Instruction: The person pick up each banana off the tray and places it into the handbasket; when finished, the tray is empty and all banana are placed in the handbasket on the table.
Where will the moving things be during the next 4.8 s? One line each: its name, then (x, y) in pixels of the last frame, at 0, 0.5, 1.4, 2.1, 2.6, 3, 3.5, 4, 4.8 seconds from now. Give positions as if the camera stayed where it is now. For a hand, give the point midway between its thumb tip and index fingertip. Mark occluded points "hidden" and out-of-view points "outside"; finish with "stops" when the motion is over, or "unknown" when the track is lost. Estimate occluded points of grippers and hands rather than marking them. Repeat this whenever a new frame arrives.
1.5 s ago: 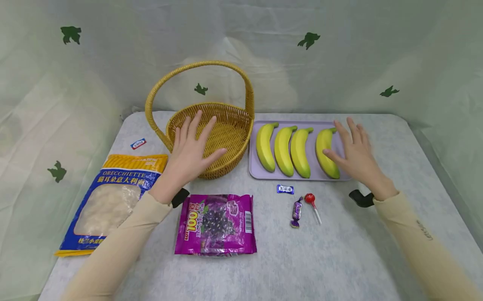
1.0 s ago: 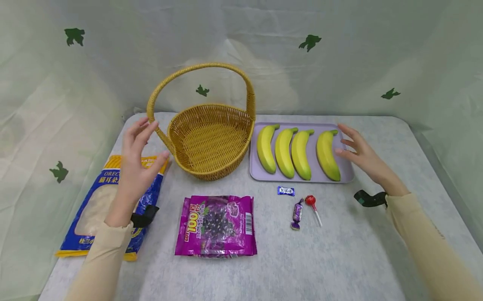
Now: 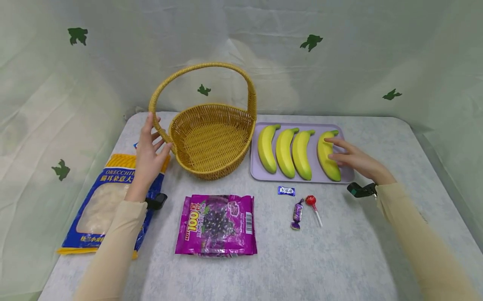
yellow banana: (325, 156) (325, 156) (279, 149) (221, 140) (201, 141) (193, 147) (192, 154) stops
right hand: (319, 148) (315, 151) (270, 144) (211, 134) (190, 135) (181, 143) (183, 154) (201, 140) (286, 135)

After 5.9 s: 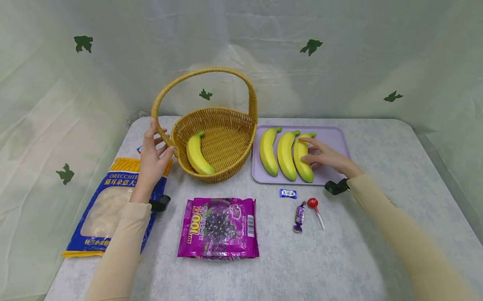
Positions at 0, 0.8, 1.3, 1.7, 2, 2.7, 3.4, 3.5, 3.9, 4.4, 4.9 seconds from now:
yellow banana: (300, 157) (300, 153) (268, 155) (238, 150) (223, 144) (208, 147) (207, 152) stops
right hand: (293, 149) (292, 144) (261, 147) (230, 143) (214, 137) (198, 143) (200, 152) (200, 152) (210, 142) (248, 140) (279, 145)

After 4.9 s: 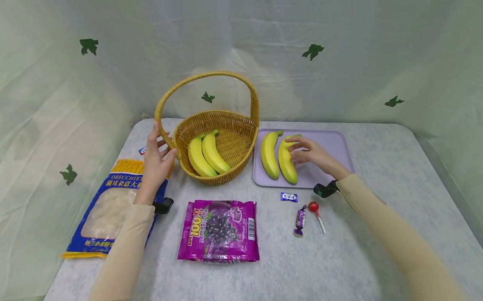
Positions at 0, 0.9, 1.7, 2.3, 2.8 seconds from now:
yellow banana: (285, 159) (286, 159) (283, 154) (245, 155) (227, 148)
right hand: (281, 148) (276, 150) (276, 144) (241, 145) (220, 138)

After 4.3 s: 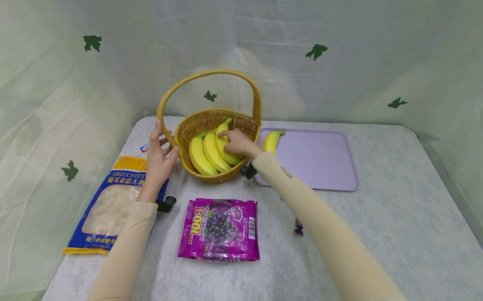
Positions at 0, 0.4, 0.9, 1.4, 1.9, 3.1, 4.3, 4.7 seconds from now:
yellow banana: (269, 145) (269, 145) (269, 145) (269, 145) (269, 145) (268, 157) (237, 146) (234, 136)
right hand: (215, 143) (216, 143) (231, 133) (263, 141) (269, 150) (258, 147) (226, 139) (223, 130)

